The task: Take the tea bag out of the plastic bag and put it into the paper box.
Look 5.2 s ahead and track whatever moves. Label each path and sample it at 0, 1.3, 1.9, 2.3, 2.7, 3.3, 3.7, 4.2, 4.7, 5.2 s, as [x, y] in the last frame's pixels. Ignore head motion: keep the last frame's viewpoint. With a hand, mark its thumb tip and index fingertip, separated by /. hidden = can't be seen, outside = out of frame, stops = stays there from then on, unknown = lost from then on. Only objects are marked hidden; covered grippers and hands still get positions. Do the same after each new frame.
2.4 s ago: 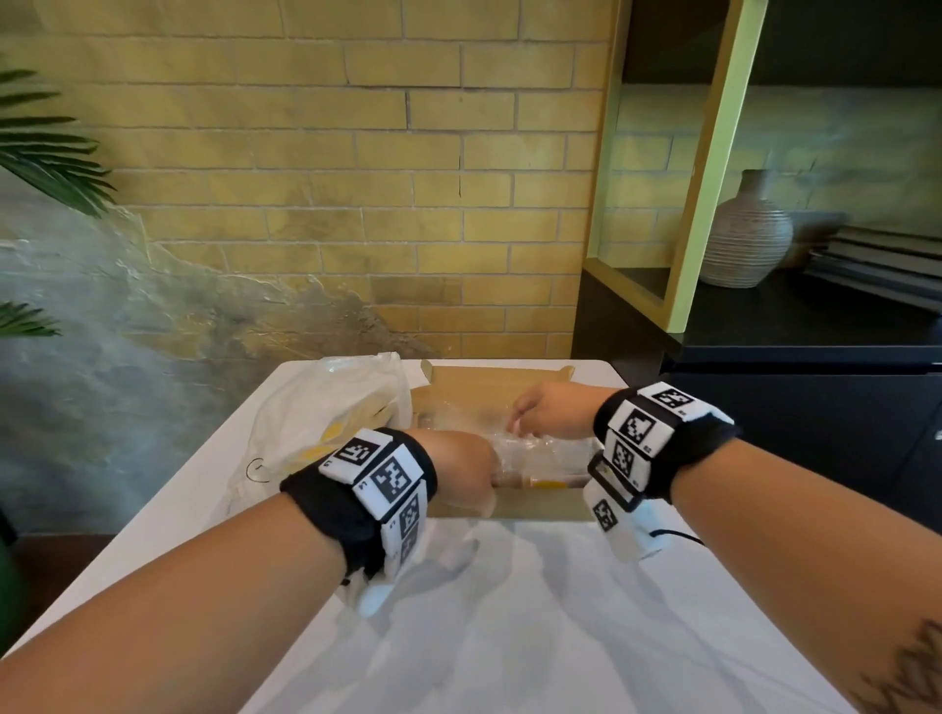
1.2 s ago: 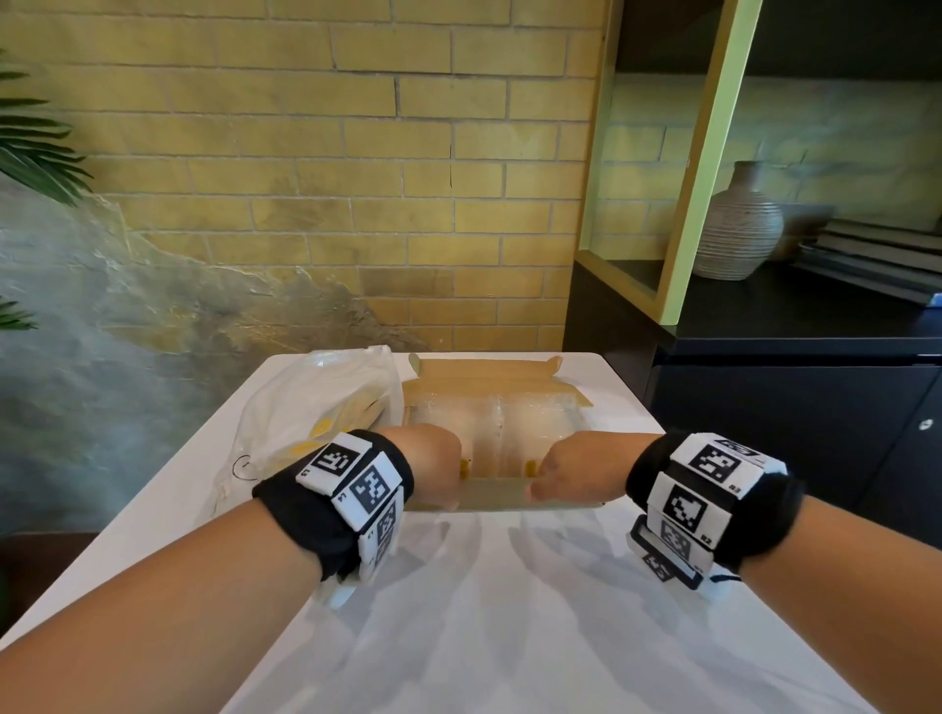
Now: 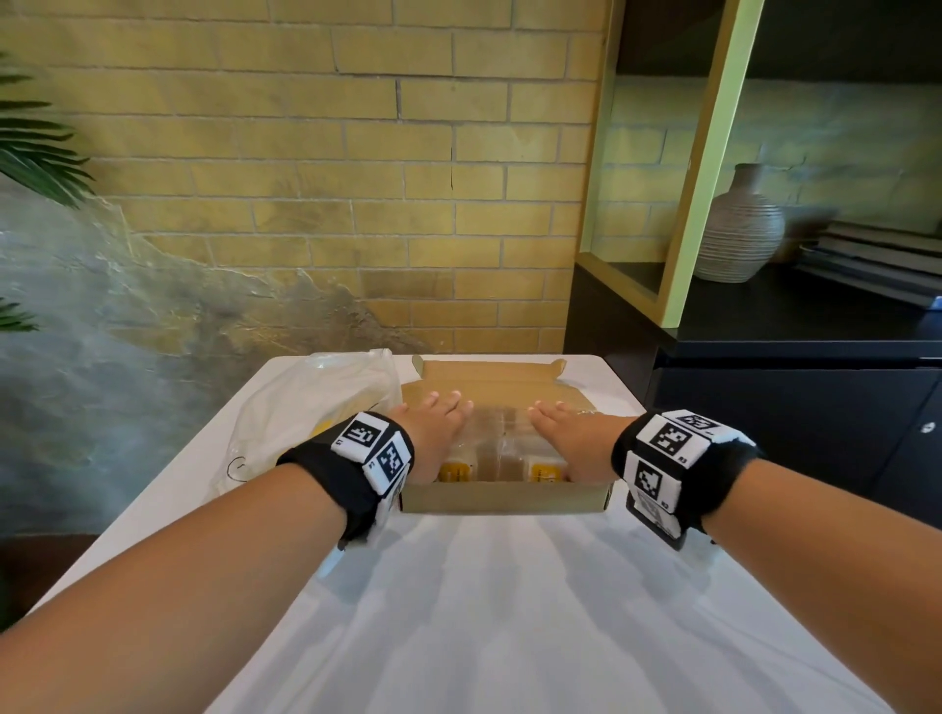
clear-wrapped tea bags with yellow tags: hidden hidden [454, 284] [488, 285] [472, 308] [491, 329] [502, 351] [494, 360] [505, 360] [515, 363]
clear-wrapped tea bags with yellow tags: hidden hidden [442, 397] [494, 415] [581, 360] [547, 352] [547, 313] [533, 314] [565, 299] [564, 328]
left hand: [423, 460]/[469, 393] [331, 421]/[322, 411] [426, 333]/[427, 336] [460, 327]/[466, 323] [442, 335]/[449, 317] [456, 345]/[473, 323] [484, 359]/[488, 353] [480, 372]/[480, 368] [474, 360]/[475, 351] [500, 317]/[516, 356]
right hand: [564, 469]/[529, 404] [500, 446]/[474, 398] [452, 385]/[476, 334] [483, 418]/[478, 396] [579, 376]/[597, 304] [534, 368]/[552, 261] [519, 369]/[511, 329] [513, 375]/[498, 348] [548, 332]/[538, 326] [538, 346]/[533, 349]

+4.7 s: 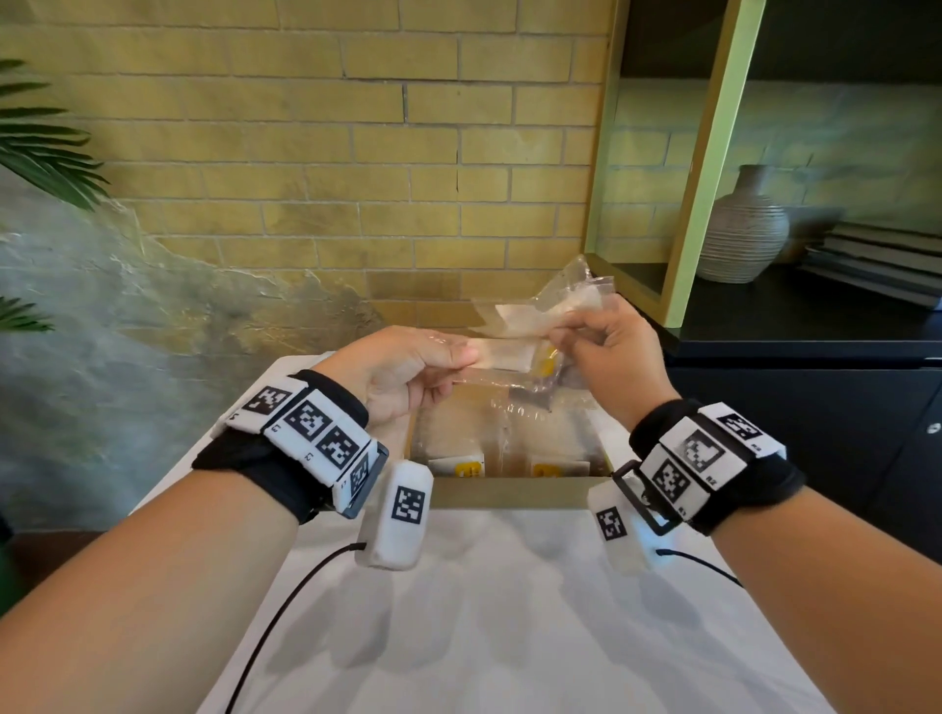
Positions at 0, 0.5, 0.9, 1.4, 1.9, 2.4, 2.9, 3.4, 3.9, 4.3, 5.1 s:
clear-wrapped tea bags with yellow tags: [508, 358] [518, 361] [510, 368] [491, 361] [496, 444] [490, 454] [487, 448] [483, 447] hidden hidden hidden
clear-wrapped tea bags with yellow tags: [567, 299] [567, 327] [563, 346] [563, 339] [581, 345] [570, 352] [561, 361] [558, 366] [531, 351] [506, 355] [536, 348]
left hand: [478, 358]/[478, 349] [504, 316]/[519, 354] [506, 372]/[528, 320] [489, 372]/[488, 359] [477, 433]/[497, 427] [481, 459]/[481, 444] [464, 436]/[485, 427] [488, 454]/[489, 409] [532, 368]/[514, 338] [516, 377]/[534, 363] [513, 367]/[495, 362]
right hand: [551, 330]/[541, 325] [541, 345]/[536, 347] [538, 350]/[531, 360] [546, 342]/[539, 338] [587, 336]/[588, 317] [572, 353]/[573, 329] [566, 361]/[567, 327] [560, 364]/[574, 310] [534, 360]/[566, 308] [516, 356]/[538, 308] [517, 384]/[523, 360]

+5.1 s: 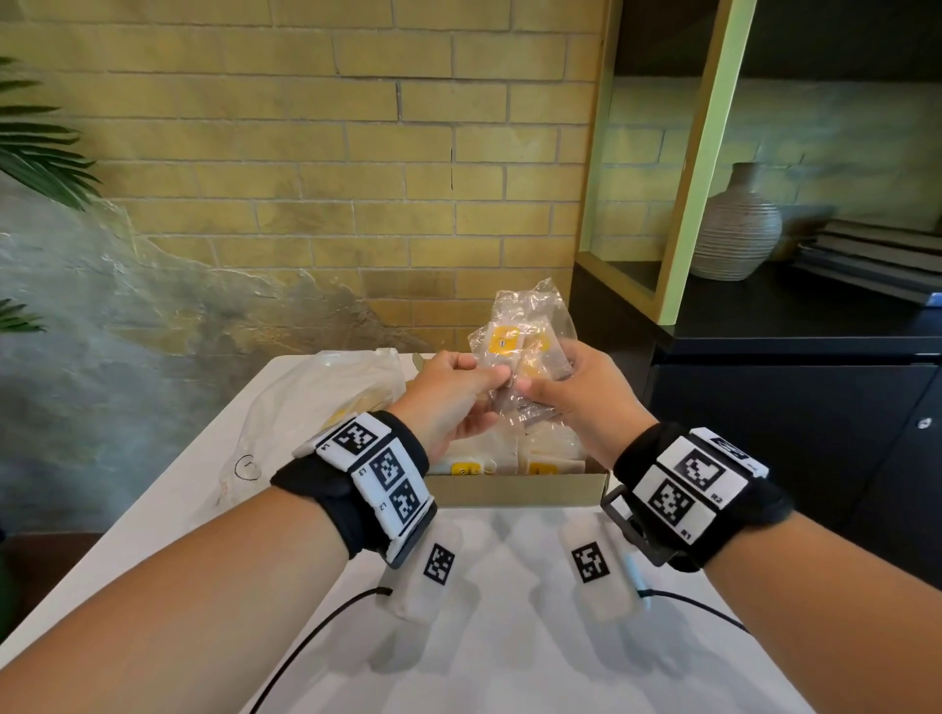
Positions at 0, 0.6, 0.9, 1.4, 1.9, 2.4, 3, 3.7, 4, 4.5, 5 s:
clear-wrapped tea bags with yellow tags: [530, 346] [525, 372] [531, 437] [535, 451] [523, 445] hidden hidden hidden hidden hidden hidden
clear-wrapped tea bag with yellow tag: [503, 342] [479, 348] [458, 344] [468, 391] [467, 440] hidden hidden hidden hidden hidden hidden
left hand: [508, 365]/[490, 360] [480, 385]/[481, 377] [437, 365]/[448, 375] [438, 393]/[444, 412] [428, 435]/[436, 458] [471, 482]/[471, 425] [509, 455]/[483, 399] [390, 393]/[378, 387] [376, 454]/[343, 417] [345, 445]/[340, 403] [352, 372]/[350, 378]
right hand: [511, 382]/[517, 358] [539, 376]/[540, 370] [560, 434]/[548, 417] [571, 425]/[520, 410] [535, 439]/[517, 391] [537, 476]/[514, 432] [509, 484]/[508, 412] [495, 473]/[501, 406] [497, 475]/[503, 407] [495, 475]/[501, 408] [488, 447]/[488, 380]

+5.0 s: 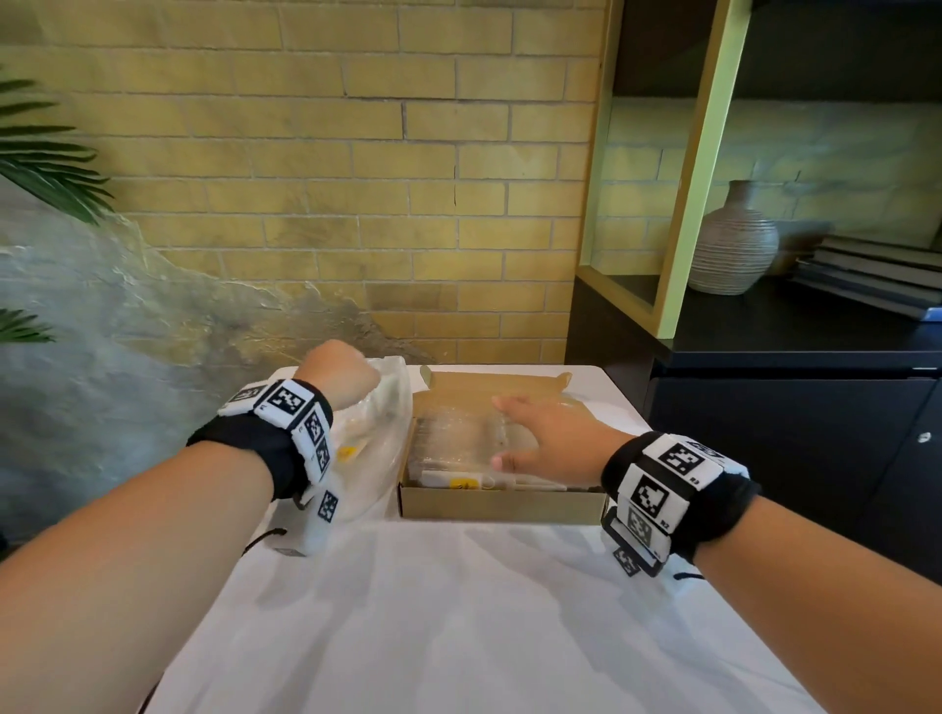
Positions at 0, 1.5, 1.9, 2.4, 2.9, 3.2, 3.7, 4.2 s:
clear-wrapped tea bag with yellow tag: hidden [483, 374] [517, 419] hidden hidden hidden hidden hidden
left hand: [356, 383]/[355, 389] [460, 350]/[476, 364] [494, 397]/[510, 404] [504, 415]/[494, 419] [377, 431]/[364, 429] [375, 455]/[370, 446] [376, 391]/[368, 412] [457, 330]/[465, 330]
right hand: [489, 459]/[489, 392] [533, 419]/[510, 420] [547, 421]/[547, 441] [506, 498]/[503, 430] [484, 491]/[492, 420] [486, 491]/[492, 420] [487, 493]/[492, 420] [454, 396]/[496, 291]

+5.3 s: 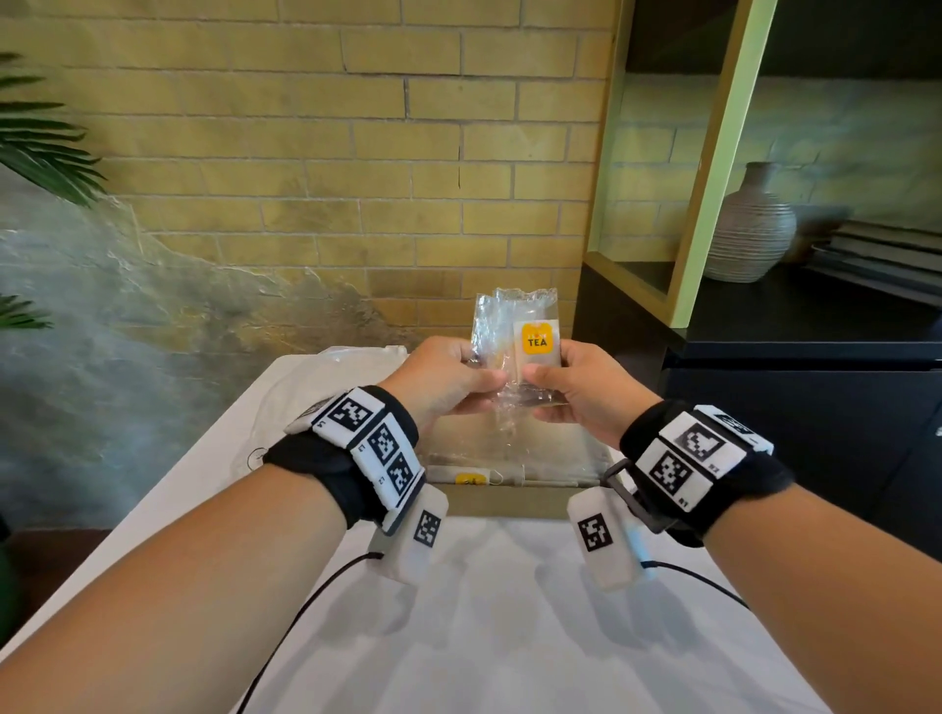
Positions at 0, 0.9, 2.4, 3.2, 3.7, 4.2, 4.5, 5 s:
clear-wrapped tea bags with TEA labels: [523, 342] [581, 320] [580, 297] hidden hidden hidden hidden hidden
clear-wrapped tea bag with yellow tag: hidden hidden hidden hidden hidden hidden [362, 365] [499, 340]
left hand: [505, 376]/[505, 373] [500, 408]/[509, 398] [470, 354]/[496, 355] [408, 395]/[409, 391] [362, 486]/[330, 451] [317, 440]/[307, 444] [339, 372]/[358, 368] [506, 291]/[504, 321]
right hand: [518, 366]/[514, 356] [581, 338]/[581, 325] [591, 311]/[585, 301] [492, 411]/[503, 379] [462, 481]/[471, 421] [467, 476]/[471, 422] [477, 416]/[476, 365] [492, 348]/[482, 332]

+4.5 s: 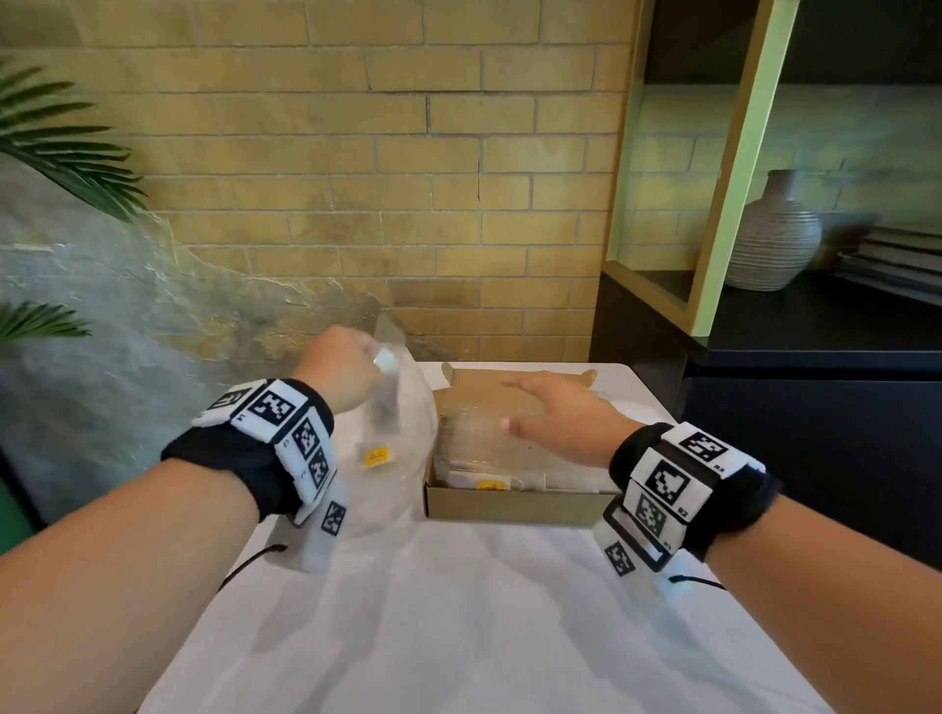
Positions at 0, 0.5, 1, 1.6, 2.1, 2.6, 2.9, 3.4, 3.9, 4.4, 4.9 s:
clear-wrapped tea bag with yellow tag: hidden hidden [537, 323] [525, 424] [514, 427] [514, 427] [514, 427] [514, 427] hidden hidden hidden
clear-wrapped tea bag with yellow tag: [386, 371] [519, 348] [575, 323] [581, 342] [533, 349] [509, 347] [535, 355] [533, 361] [532, 379] hidden hidden
clear-wrapped tea bag with yellow tag: hidden hidden hidden hidden hidden [496, 345] [484, 327] [498, 340] hidden hidden hidden
left hand: [364, 378]/[382, 374] [526, 300]/[524, 328] [535, 342]/[535, 332] [510, 402]/[522, 402] [523, 347]/[516, 344] [510, 341]/[484, 339] [481, 331]/[476, 330] [482, 358]/[477, 352] [432, 371]/[425, 376] [400, 464]/[400, 455] [382, 441]/[374, 444]
right hand: [498, 421]/[497, 371] [512, 355]/[502, 339] [578, 321]/[567, 317] [588, 349]/[580, 334] [547, 355]/[539, 361] [541, 356]/[534, 345] [565, 353]/[554, 358] [543, 381]/[535, 342] [560, 359]/[541, 368] [501, 447]/[507, 408] [503, 511]/[496, 429]

